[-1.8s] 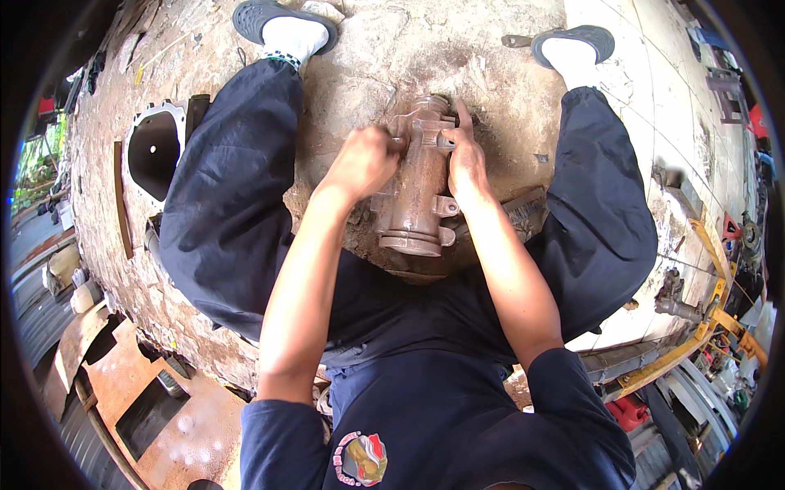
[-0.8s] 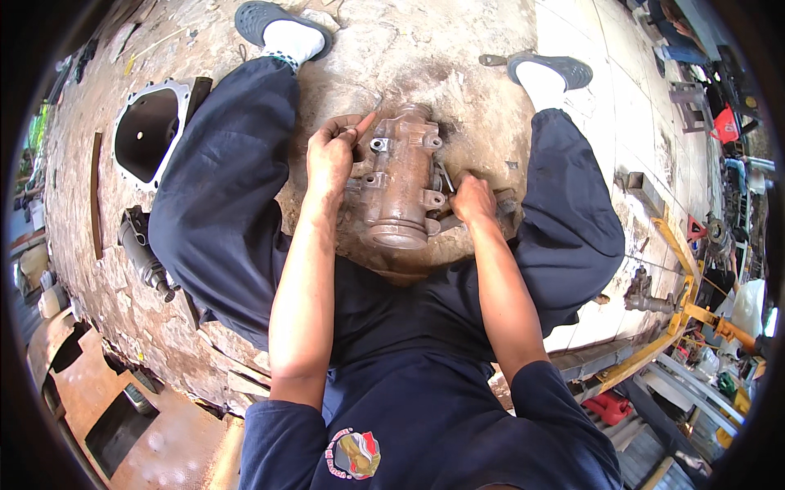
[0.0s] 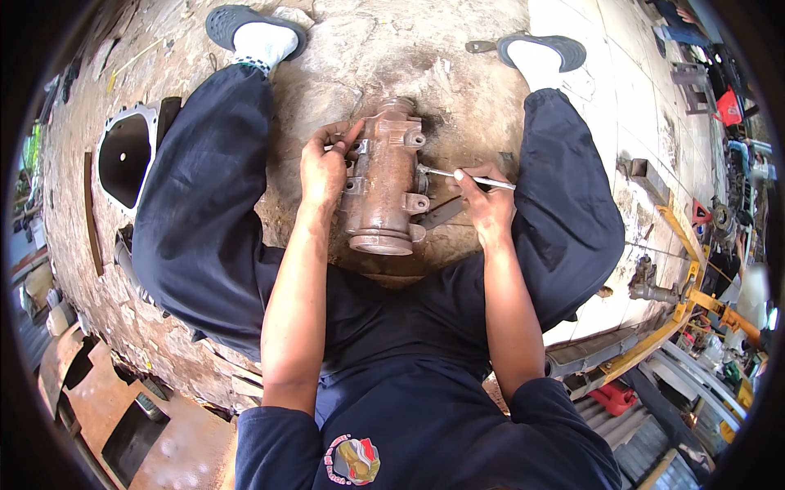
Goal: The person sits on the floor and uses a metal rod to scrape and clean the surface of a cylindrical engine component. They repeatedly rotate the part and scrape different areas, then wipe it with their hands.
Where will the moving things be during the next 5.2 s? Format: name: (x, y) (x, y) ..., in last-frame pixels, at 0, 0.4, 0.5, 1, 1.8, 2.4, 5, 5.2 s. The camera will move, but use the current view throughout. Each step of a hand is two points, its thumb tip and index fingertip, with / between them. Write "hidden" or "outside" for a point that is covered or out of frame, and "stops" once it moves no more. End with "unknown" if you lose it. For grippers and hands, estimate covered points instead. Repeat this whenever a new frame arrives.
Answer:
white toothbrush: (467, 178) (466, 196) (468, 186) (463, 201) (461, 156) (451, 168) (411, 117) (409, 137)
thin metal scraper rod: (332, 147) (326, 150) (326, 144) (340, 135) (347, 136) (350, 135) hidden hidden
left hand: (341, 145)/(348, 128) (337, 145)/(344, 131) (337, 142)/(344, 126) (348, 139)/(355, 121) (358, 138)/(365, 124) (357, 137)/(364, 124) (336, 142)/(330, 132) (336, 143)/(334, 133)
right hand: (458, 170)/(462, 172) (454, 187)/(459, 190) (454, 183)/(458, 188) (446, 196)/(449, 199) (454, 157)/(456, 157) (448, 159)/(448, 161) (415, 116)/(418, 118) (413, 123)/(416, 123)

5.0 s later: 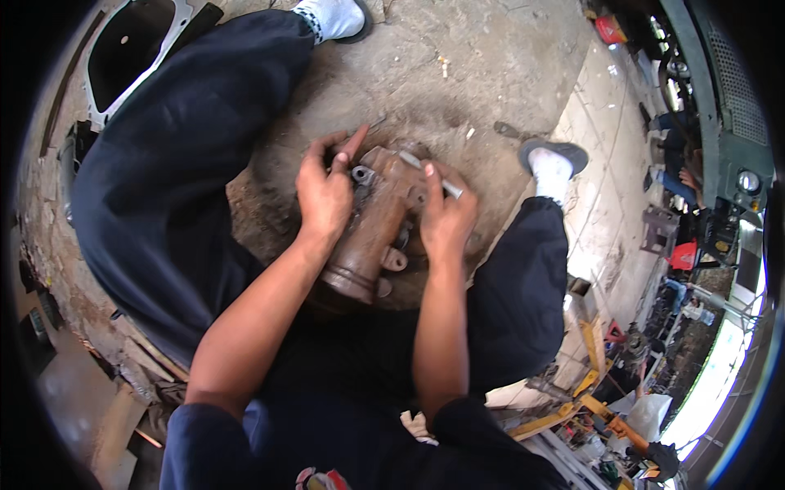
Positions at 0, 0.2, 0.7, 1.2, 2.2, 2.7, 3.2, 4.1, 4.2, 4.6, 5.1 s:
white toothbrush: (429, 174) (417, 191) (401, 184) (432, 183) (411, 169) (422, 168) (421, 160) (436, 199) (421, 190) (421, 202) (431, 181)
left hand: (339, 154)/(337, 139) (338, 154)/(339, 142) (336, 154)/(336, 139) (336, 149)/(339, 135) (336, 146)/(338, 133) (339, 148)/(341, 134) (339, 146)/(340, 134) (337, 139)/(340, 125) (330, 136)/(335, 122) (335, 140)/(342, 128) (329, 141)/(335, 127)
right hand: (432, 174)/(430, 174) (427, 180)/(426, 179) (408, 184)/(409, 182) (448, 169)/(438, 175) (432, 157)/(426, 168) (429, 159)/(427, 167) (422, 145)/(428, 156) (452, 183)/(442, 192) (440, 178)/(436, 190) (429, 191)/(426, 204) (448, 156)/(442, 162)

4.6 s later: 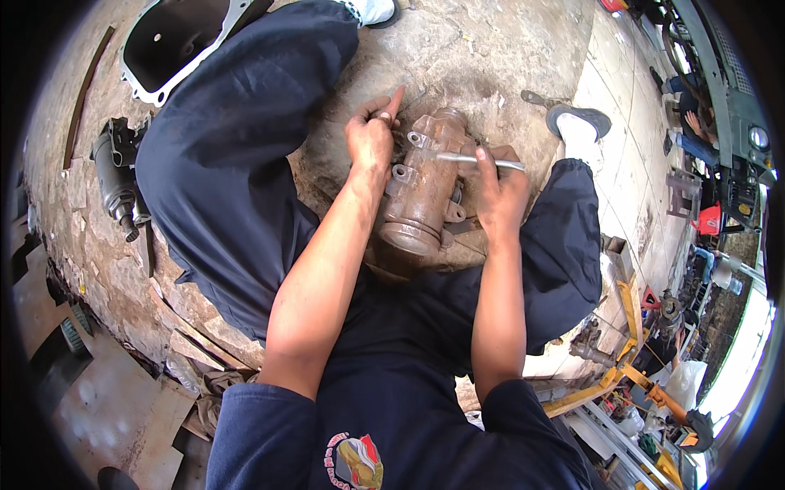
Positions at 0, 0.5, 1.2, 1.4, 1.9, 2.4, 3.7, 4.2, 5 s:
white toothbrush: (473, 160) (481, 142) (479, 122) (467, 135) (472, 128) (463, 138) (485, 152) (451, 166) (473, 141)
left hand: (385, 114)/(389, 103) (380, 115)/(382, 103) (369, 120)/(371, 106) (370, 117)/(371, 104) (370, 122)/(369, 109) (366, 117)/(362, 102) (378, 112)/(378, 96) (380, 116)/(380, 101) (382, 109)/(376, 99)
right hand: (480, 149)/(478, 162) (494, 118)/(488, 124) (479, 112)/(479, 117) (477, 118)/(477, 124) (480, 118)/(478, 124) (470, 131)/(465, 132) (491, 154)/(484, 151) (474, 153)/(466, 153) (489, 137)/(480, 137)

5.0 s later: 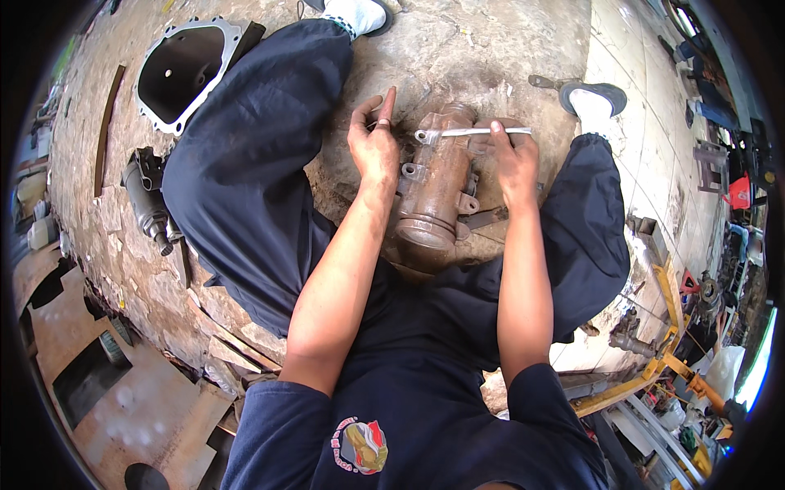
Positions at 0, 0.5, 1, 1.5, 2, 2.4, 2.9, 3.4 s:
white toothbrush: (478, 131) (474, 134) (483, 135) (481, 117) (452, 149) (457, 139) (444, 171) (451, 155)
left hand: (386, 113)/(379, 104) (388, 106)/(380, 102) (395, 119)/(388, 108) (392, 109)/(384, 106) (380, 123)/(372, 103) (377, 118)/(367, 99) (396, 117)/(399, 95) (397, 120)/(400, 96)
right hand: (492, 125)/(485, 126) (487, 125)/(483, 127) (500, 122)/(494, 125) (486, 115)/(486, 116) (468, 121)/(465, 122) (469, 124)/(468, 126) (462, 145)/(459, 144) (459, 149)/(456, 147)

